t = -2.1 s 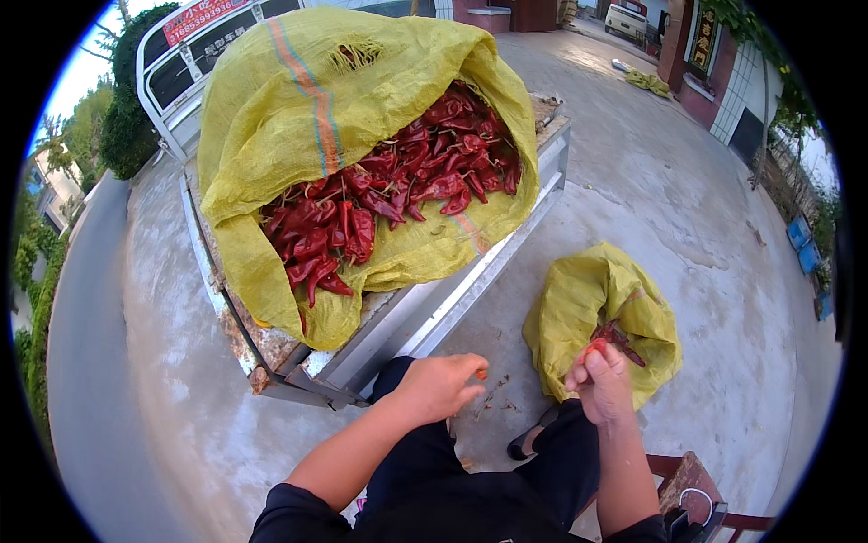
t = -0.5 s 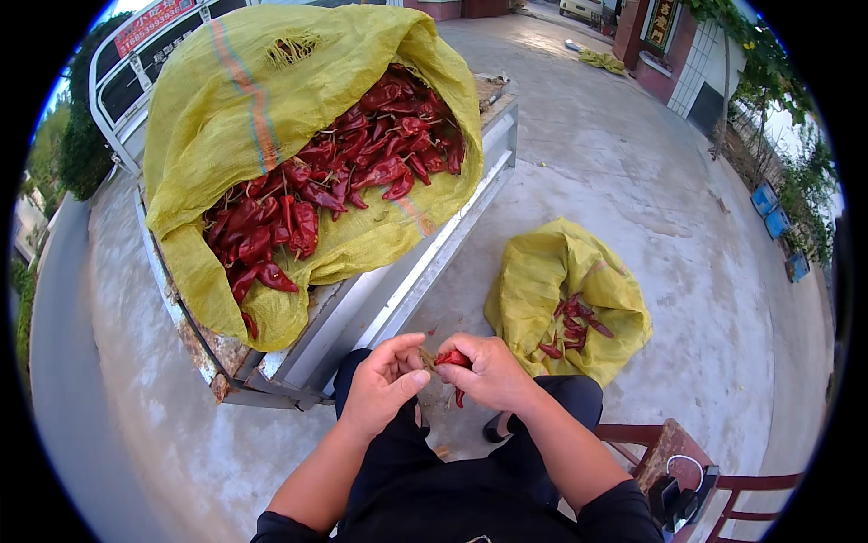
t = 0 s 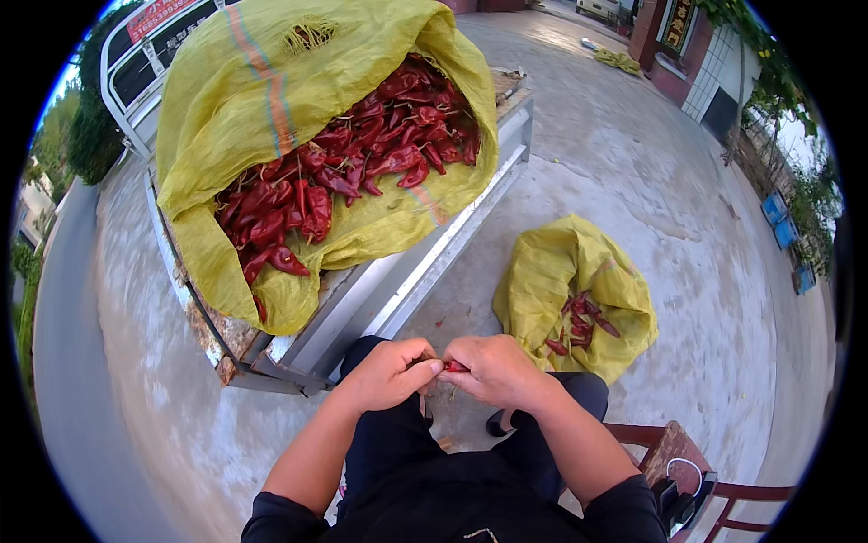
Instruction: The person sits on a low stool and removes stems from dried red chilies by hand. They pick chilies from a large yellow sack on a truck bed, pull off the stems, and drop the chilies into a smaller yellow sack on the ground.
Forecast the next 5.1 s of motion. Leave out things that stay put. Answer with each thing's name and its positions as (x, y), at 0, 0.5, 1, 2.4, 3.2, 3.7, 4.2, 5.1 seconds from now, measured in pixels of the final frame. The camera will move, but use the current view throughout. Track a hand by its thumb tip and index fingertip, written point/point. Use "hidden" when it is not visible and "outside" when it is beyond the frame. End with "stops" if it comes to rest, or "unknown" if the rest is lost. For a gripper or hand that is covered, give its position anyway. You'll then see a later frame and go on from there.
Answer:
dried red chili: (454, 367) (488, 353) (483, 365) (485, 360) (483, 387) (605, 307) hidden hidden
left hand: (434, 369)/(433, 375) (423, 339)/(432, 335) (456, 378)/(456, 355) (453, 369)/(451, 362) (446, 361)/(444, 358) (320, 319)/(308, 293) (263, 239)/(241, 209) (268, 309)/(259, 288)
right hand: (440, 380)/(457, 369) (472, 344)/(475, 345) (466, 369)/(461, 354) (465, 375)/(463, 362) (468, 387)/(467, 378) (599, 320)/(614, 292) (512, 331)/(514, 319) outside

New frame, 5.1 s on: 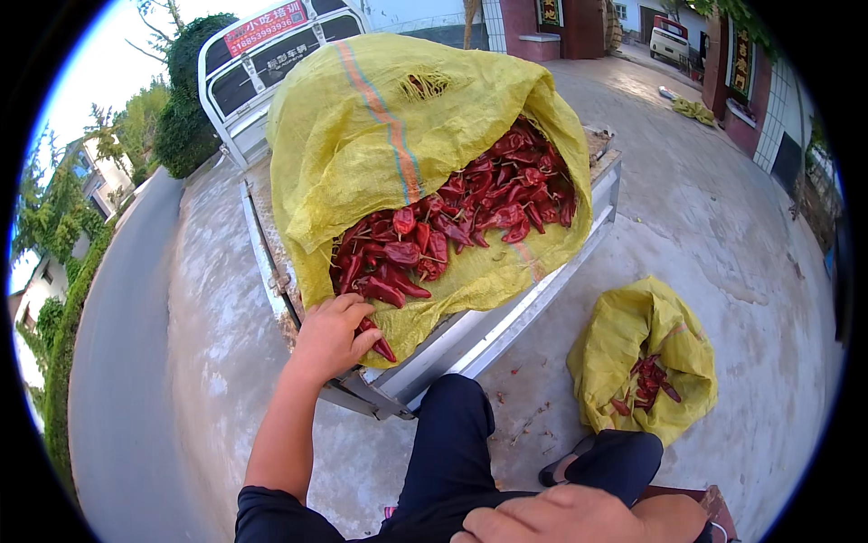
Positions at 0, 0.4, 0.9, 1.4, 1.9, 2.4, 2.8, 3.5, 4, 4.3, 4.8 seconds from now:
dried red chili: hidden hidden (519, 379) (537, 399) (540, 423) (543, 450) (611, 426) (492, 357) (390, 321) (432, 312) (456, 383)
dried red chili: (377, 341) (382, 334) (382, 334) (382, 334) (382, 334) (382, 334) (382, 334) (382, 334) (396, 323) (414, 328) (435, 384)
left hand: (370, 331)/(364, 310) (373, 289)/(375, 275) (490, 394)/(495, 371) (492, 414)/(488, 406) (489, 434)/(483, 434) (517, 448)/(499, 464) (533, 429)/(525, 408) (353, 330)/(342, 311) (318, 332)/(314, 325) (308, 304)/(315, 294) (424, 396)/(413, 381)
right hand: outside (469, 451)/(477, 432) (500, 378)/(486, 373) (524, 403)/(508, 405) (488, 462)/(504, 425) (529, 466)/(538, 463) (621, 394)/(614, 403) (469, 365)/(477, 357) (389, 333)/(410, 325) (407, 322)/(413, 319) (443, 396)/(450, 381)

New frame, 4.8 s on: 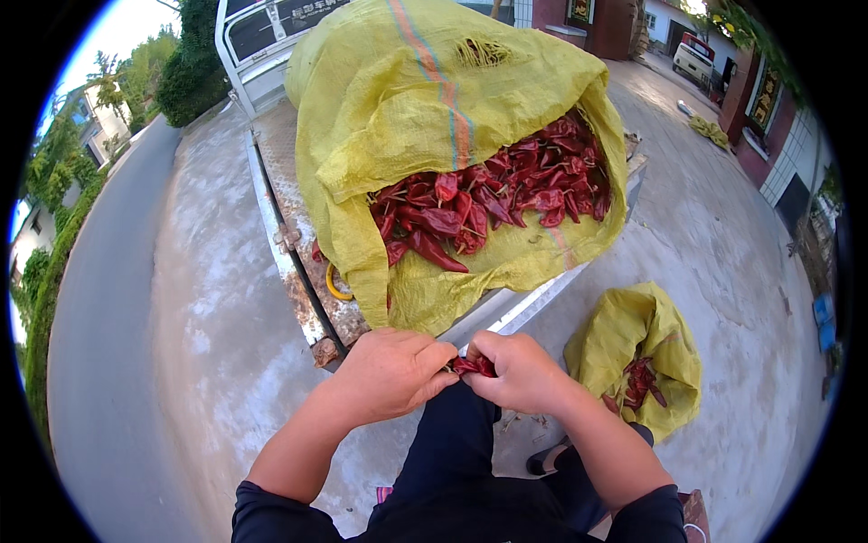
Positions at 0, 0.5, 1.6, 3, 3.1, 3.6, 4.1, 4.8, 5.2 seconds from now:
dried red chili: (481, 367) (518, 407) (573, 399) (557, 405) (561, 405) (594, 398) hidden hidden hidden
dried red chili: (467, 367) (512, 404) (568, 417) (558, 431) (562, 432) (592, 428) hidden hidden hidden
dried red chili: (389, 299) (389, 299) hidden (541, 411) (546, 411) (591, 400) hidden hidden hidden
dried red chili: (317, 251) (317, 251) (317, 251) (317, 251) (317, 251) (317, 251) (317, 251) (319, 249) (285, 244)
left hand: (451, 379)/(440, 362) (491, 409)/(481, 414) (357, 308)/(371, 295) (511, 415)/(508, 422) (514, 413)/(514, 421) (520, 406)/(527, 387) (315, 284)/(310, 270) (330, 261)/(327, 256) (274, 255)/(276, 257)
right hand: (467, 379)/(474, 363) (491, 428)/(507, 413) (552, 401)/(546, 400) (534, 416)/(522, 416) (544, 412)/(530, 415) (588, 400)/(567, 402) (674, 361)/(692, 343) (617, 362)/(614, 358) (601, 375)/(598, 368)

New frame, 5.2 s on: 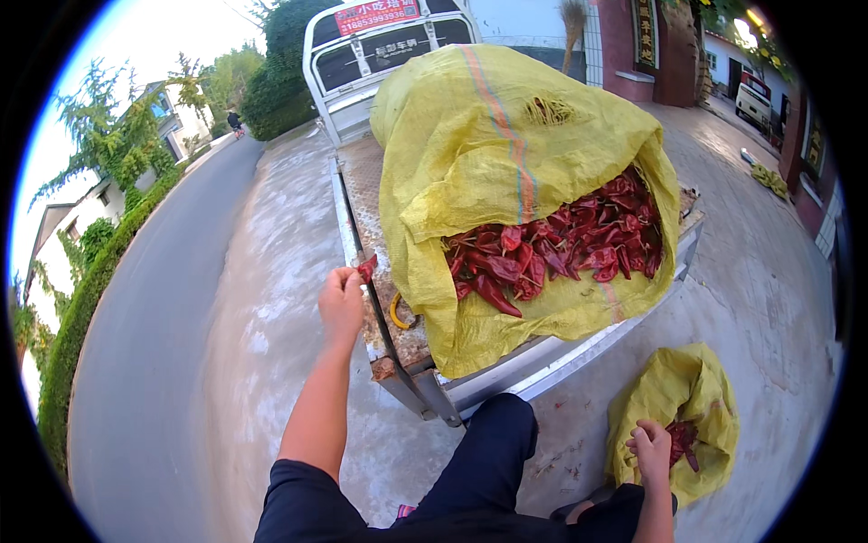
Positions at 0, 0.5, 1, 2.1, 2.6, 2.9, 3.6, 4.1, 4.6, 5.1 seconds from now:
dried red chili: (366, 269) (527, 430) (549, 446) (594, 436) (591, 395) (571, 391) (576, 426) (620, 445) (604, 442) (580, 412)
dried red chili: hidden (513, 269) (513, 269) (503, 267) (497, 294) (559, 379) (571, 421) (605, 445) (593, 441) (567, 419)
dried red chili: hidden hidden hidden hidden hidden (501, 297) (501, 297) (501, 297) (491, 306) (474, 302)
left hand: (355, 276)/(356, 278) (505, 426)/(508, 419) (539, 443)/(531, 438) (492, 280)/(500, 257) (486, 309)/(484, 286) (541, 397)/(539, 372) (555, 404)/(552, 412) (566, 411)/(562, 393) (478, 310)/(489, 304) (459, 321)/(461, 311)
right hand: (638, 431)/(637, 425) (506, 450)/(526, 420) (527, 461)/(549, 446) (580, 440)/(577, 434) (562, 397)/(566, 380) (541, 394)/(552, 367) (541, 433)/(555, 430) (585, 442)/(585, 445) (575, 441)/(573, 441) (551, 411)/(547, 414)

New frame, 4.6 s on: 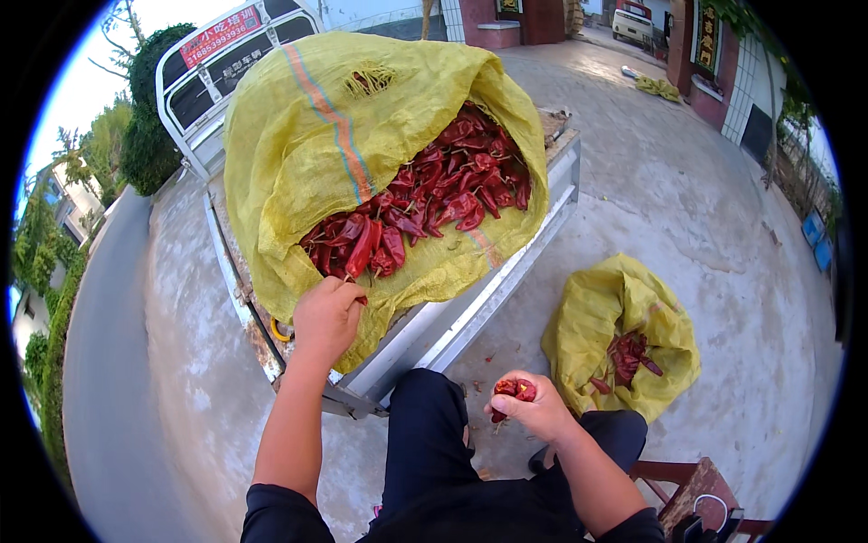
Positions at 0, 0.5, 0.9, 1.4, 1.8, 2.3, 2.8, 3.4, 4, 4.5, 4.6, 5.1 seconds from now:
dried red chili: (523, 391) (483, 370) (451, 345) (449, 328) (466, 366) (484, 383) (637, 347) hidden hidden hidden hidden hidden
dried red chili: (503, 396) (462, 385) (430, 364) (431, 338) (447, 367) (464, 384) (630, 340) hidden hidden hidden hidden hidden
dried red chili: (355, 295) (333, 298) (323, 301) (410, 347) (446, 394) (450, 390) (627, 345) hidden hidden hidden hidden hidden
long red chili: (362, 248) (362, 248) (362, 248) (362, 248) (362, 248) (362, 248) (362, 248) (373, 291) (364, 271) (454, 385) (456, 392) (505, 399)
left hand: (349, 301)/(356, 292) (331, 319)/(329, 309) (330, 334)/(324, 324) (411, 392)/(414, 384) (432, 378)/(434, 368) (420, 363)/(434, 374) (458, 387)/(454, 369) (354, 312)/(350, 290) (357, 312)/(347, 296) (445, 400)/(431, 390) (450, 403)/(435, 396) (446, 379)/(458, 390)
right hand: (491, 399)/(492, 399) (451, 379)/(451, 382) (420, 349)/(416, 351) (415, 341)/(416, 332) (434, 392)/(446, 365) (444, 409)/(456, 403) (613, 353)/(630, 334) outside (432, 382)/(435, 356) (464, 392)/(471, 383) (459, 402)/(471, 391) (489, 404)/(491, 420)

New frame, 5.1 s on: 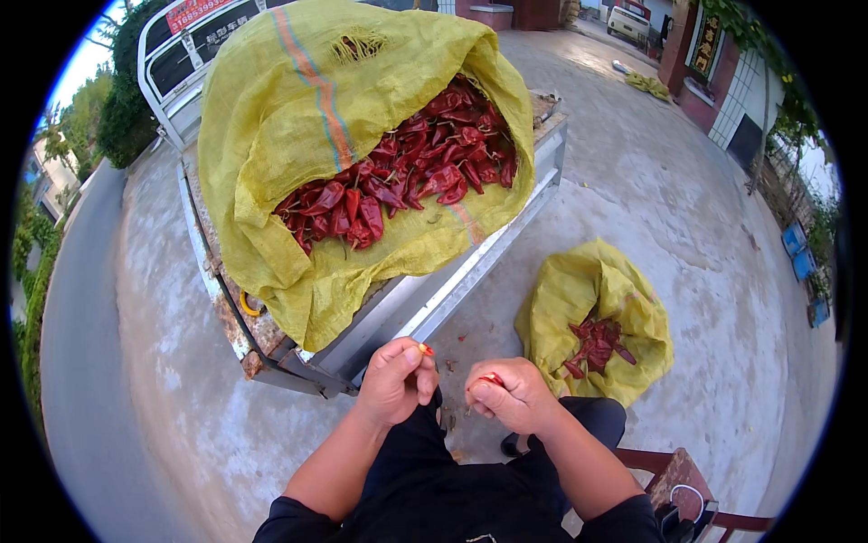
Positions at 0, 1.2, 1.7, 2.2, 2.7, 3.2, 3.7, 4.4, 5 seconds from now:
long red chili: (491, 381) (492, 363) (509, 368) (528, 373) (546, 378) hidden hidden hidden hidden
dried red chili: (358, 233) (342, 251) (464, 375) (490, 395) (556, 354) (599, 333) hidden hidden hidden
bright red chili: hidden (364, 221) (364, 221) (364, 221) (364, 221) (364, 221) (352, 220) (462, 368) (461, 382)
left hand: (424, 358)/(435, 370) (329, 283)/(326, 286) (449, 388)/(439, 387) (459, 401)/(455, 423) (454, 379)/(454, 397) (411, 295)/(400, 282) (341, 247)/(330, 251) (443, 355)/(447, 335) (443, 368)/(444, 367)
right hand: (470, 386)/(471, 403) (470, 370)/(472, 371) (458, 389)/(460, 368) (469, 422)/(477, 413) (540, 359)/(534, 367) (589, 349)/(602, 321) outside (441, 369)/(449, 367) (445, 386)/(448, 393)

